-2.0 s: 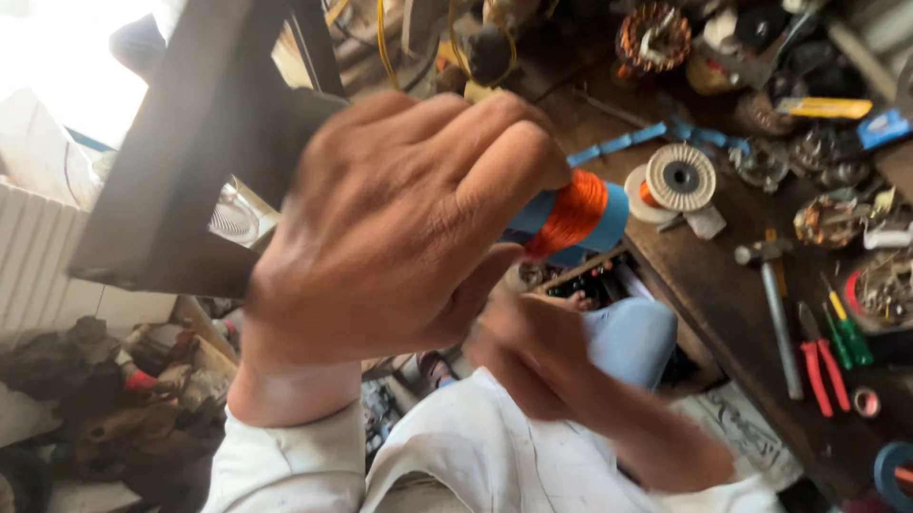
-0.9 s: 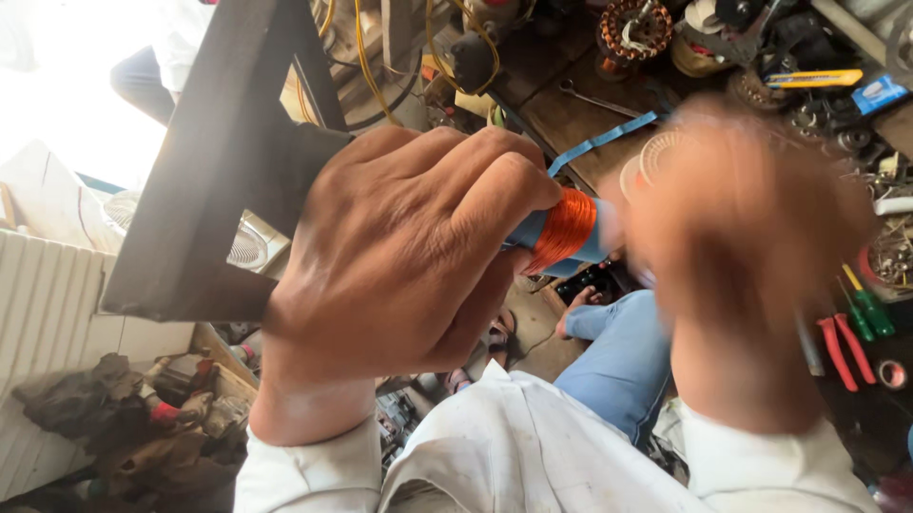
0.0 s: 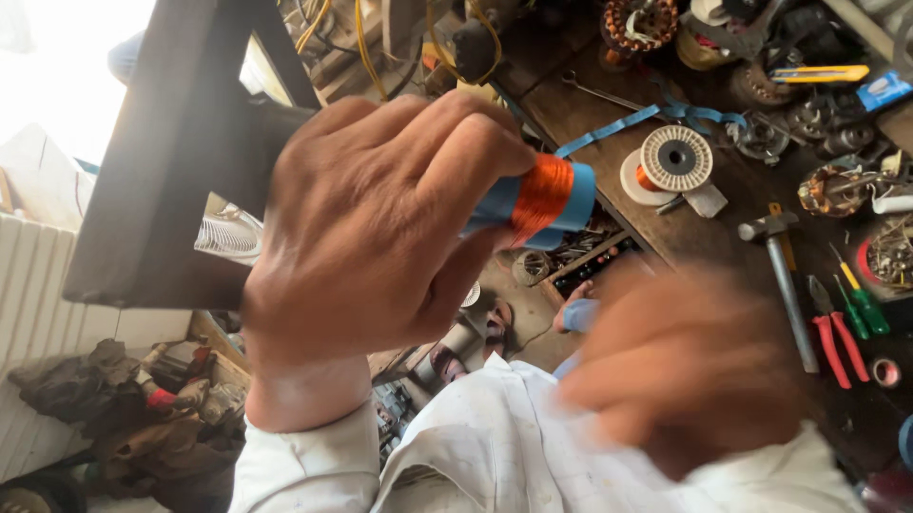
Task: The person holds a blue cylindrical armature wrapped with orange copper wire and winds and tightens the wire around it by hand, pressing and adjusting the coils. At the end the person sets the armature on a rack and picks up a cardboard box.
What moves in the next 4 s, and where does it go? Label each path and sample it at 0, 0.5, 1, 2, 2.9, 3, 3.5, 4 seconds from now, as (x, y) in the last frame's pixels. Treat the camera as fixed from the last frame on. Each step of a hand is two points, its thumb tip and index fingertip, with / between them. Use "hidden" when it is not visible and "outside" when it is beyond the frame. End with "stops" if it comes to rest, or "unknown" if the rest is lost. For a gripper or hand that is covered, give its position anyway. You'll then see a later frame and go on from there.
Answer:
dark metal winding frame with blue tubes: (221, 150) (208, 123) (176, 156) (114, 153) (66, 172) (64, 167) (121, 137) (157, 156)
orange copper wire coil: (541, 198) (537, 178) (500, 84) (387, 25) (403, 172) (400, 160) (416, 86) (396, 39)
left hand: (528, 233)/(504, 161) (501, 218)/(482, 138) (498, 123)/(487, 70) (404, 45)/outside (420, 214)/(400, 132) (417, 211)/(394, 128) (433, 114)/(417, 26) (414, 62)/outside
right hand: (514, 305)/(521, 289) (525, 382)/(528, 364) (497, 144)/(498, 127) (390, 133)/(416, 106) (427, 161)/(422, 138) (428, 148)/(424, 121) (489, 55)/(480, 22) (398, 108)/(429, 93)

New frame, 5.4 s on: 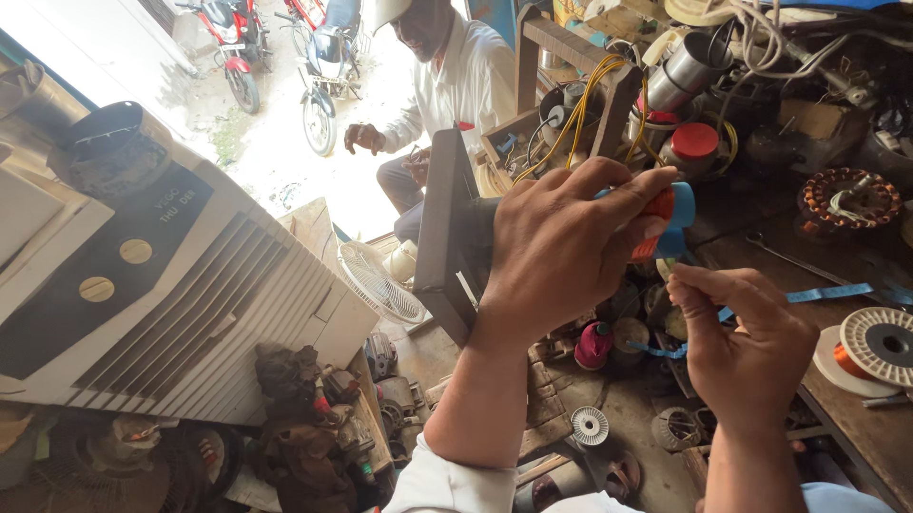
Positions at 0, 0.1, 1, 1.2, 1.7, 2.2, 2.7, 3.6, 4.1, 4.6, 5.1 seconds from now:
left hand: (657, 221)/(672, 168) (659, 224)/(669, 165) (678, 225)/(675, 171) (678, 224)/(675, 167) (681, 224)/(678, 164) (662, 215)/(672, 171) (660, 217)/(671, 172) (670, 219)/(676, 173) (668, 224)/(677, 171) (673, 237)/(669, 172) (667, 255)/(672, 180)
right hand: (679, 279)/(682, 275) (686, 277)/(689, 278) (658, 274)/(688, 258) (675, 244)/(683, 246) (773, 241)/(773, 231) (743, 247)/(760, 242) (720, 239)/(751, 250) (623, 276)/(654, 247) (640, 274)/(683, 250) (645, 320)/(664, 324) (747, 284)/(752, 300)

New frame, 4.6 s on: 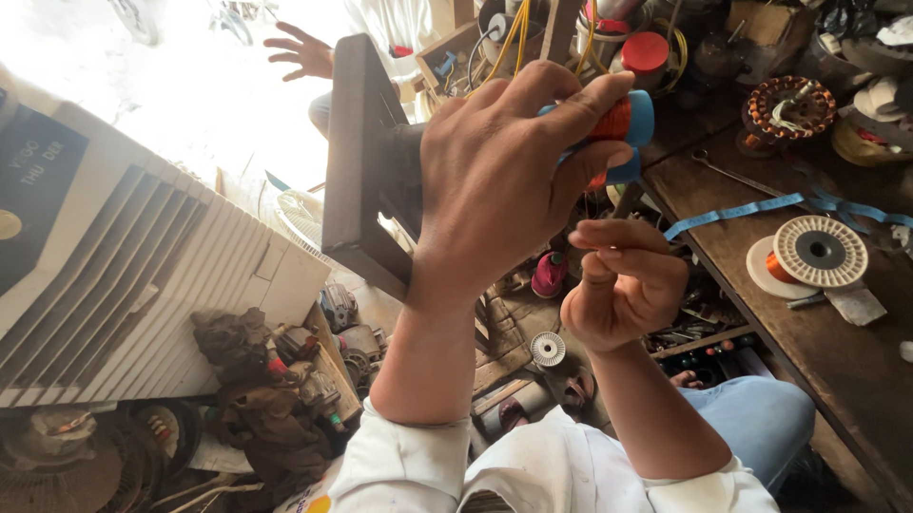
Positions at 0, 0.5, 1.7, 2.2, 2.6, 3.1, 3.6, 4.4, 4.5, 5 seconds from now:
dark metal winding frame with blue tubes: (391, 164) (391, 165) (386, 167) (388, 169) (393, 168) (408, 166) (417, 167) (400, 170) (400, 170) (394, 161)
orange copper wire coil: (611, 128) (615, 131) (611, 146) (611, 147) (614, 144) (635, 143) (642, 132) (611, 146) (611, 149) (609, 157)
left hand: (628, 150)/(625, 72) (622, 172)/(629, 82) (607, 185)/(628, 91) (603, 181)/(621, 92) (609, 183)/(633, 90) (640, 173)/(652, 91) (642, 152)/(645, 61) (601, 123)/(595, 42) (602, 124)/(598, 39) (632, 179)/(615, 66)
right hand: (598, 245)/(618, 248) (700, 199)/(704, 216) (476, 302)/(538, 308) (476, 292)/(535, 302) (485, 282)/(543, 278) (801, 279)/(716, 270) (603, 240)/(638, 232) (581, 195)/(649, 175) (576, 208)/(659, 182) (564, 235)/(634, 196)

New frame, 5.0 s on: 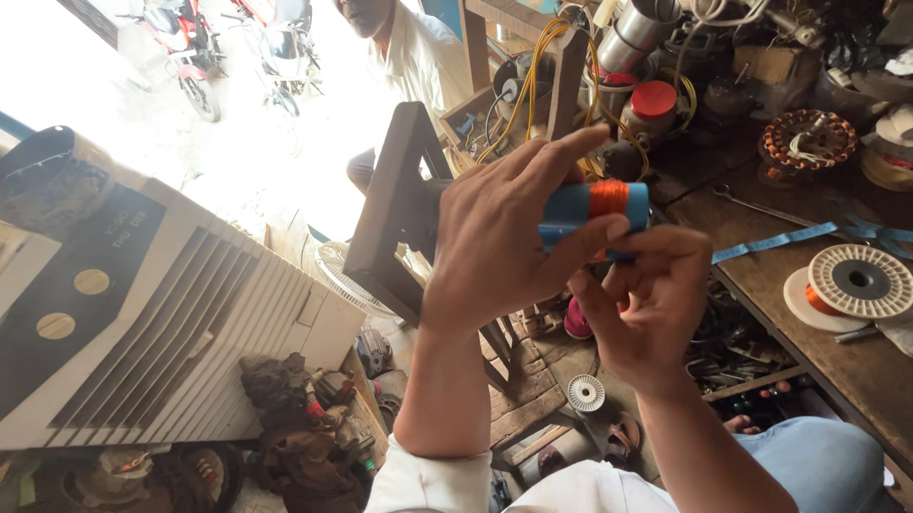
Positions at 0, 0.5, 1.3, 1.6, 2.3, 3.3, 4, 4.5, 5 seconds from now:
dark metal winding frame with blue tubes: (411, 217) (392, 236) (370, 240) (369, 233) (408, 214) (441, 199) (437, 195) (391, 216) (403, 214)
orange copper wire coil: (606, 202) (588, 227) (575, 252) (579, 250) (600, 203) (621, 128) (621, 137) (584, 180) (591, 173)
left hand: (624, 223)/(599, 126) (623, 257)/(586, 186) (601, 294)/(574, 205) (559, 265)/(559, 193) (595, 182)/(617, 147) (623, 132)/(625, 101) (621, 135)/(621, 101) (572, 212)/(589, 130) (580, 209)/(599, 122)
right hand: (574, 275)/(638, 236) (642, 210)/(616, 185) (589, 237)/(583, 214) (565, 245)/(553, 235) (562, 321)/(587, 322) (565, 179)/(603, 184) (590, 181)/(599, 189) (630, 210)/(679, 211) (502, 332)/(538, 332)

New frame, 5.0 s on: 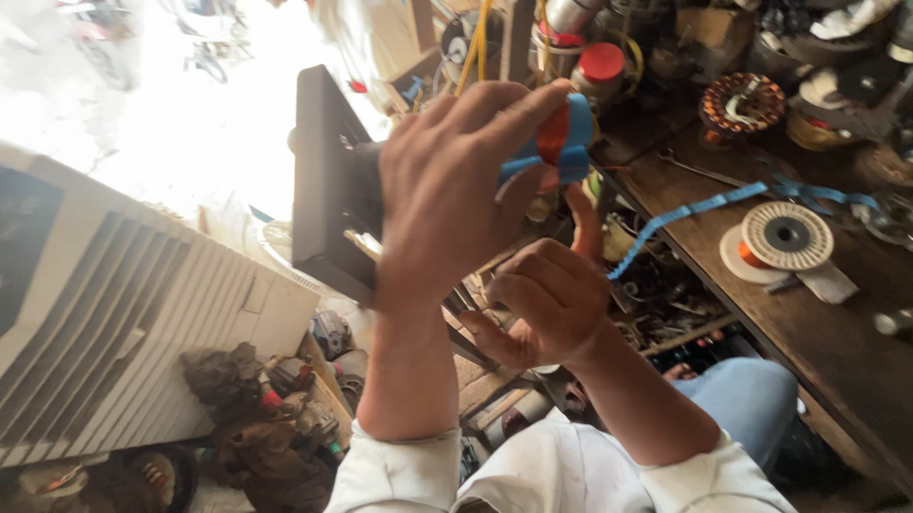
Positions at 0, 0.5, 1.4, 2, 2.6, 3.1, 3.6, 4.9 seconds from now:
dark metal winding frame with blue tubes: (354, 185) (366, 183) (382, 181) (335, 189) (312, 210) (566, 273) (529, 336) hidden
orange copper wire coil: (552, 135) (563, 134) (587, 156) (550, 217) (527, 250) (527, 278) (486, 348) hidden
left hand: (542, 174)/(561, 79) (557, 174)/(570, 81) (583, 195)/(607, 109) (558, 243)/(545, 133) (574, 305)/(557, 184) (542, 371)/(526, 270) (493, 349)/(482, 266) unknown
right hand: (467, 306)/(502, 303) (466, 278)/(500, 264) (550, 311)/(590, 284) (649, 181)/(634, 161) (545, 242)/(530, 213) (575, 333)/(578, 306) (667, 440)/(692, 407) (456, 358)/(429, 280)

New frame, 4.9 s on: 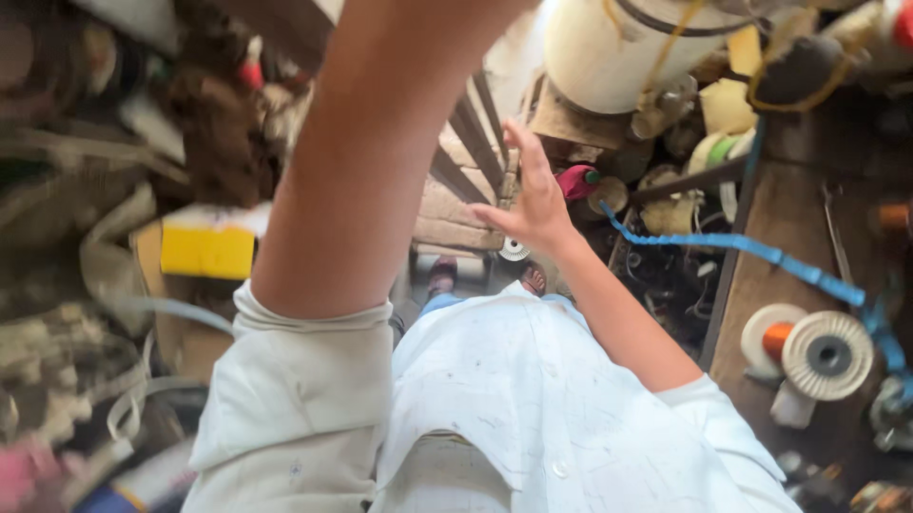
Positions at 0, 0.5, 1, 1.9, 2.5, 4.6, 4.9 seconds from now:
dark metal winding frame with blue tubes: hidden (383, 116) (338, 184) (407, 201) (408, 212) hidden hidden
orange copper wire coil: hidden hidden (286, 142) (326, 203) (323, 193) hidden hidden
right hand: (462, 209)/(507, 112) (383, 189)/(418, 58) (433, 242)/(419, 146) (454, 250)/(438, 164) (441, 261)/(429, 221) unknown

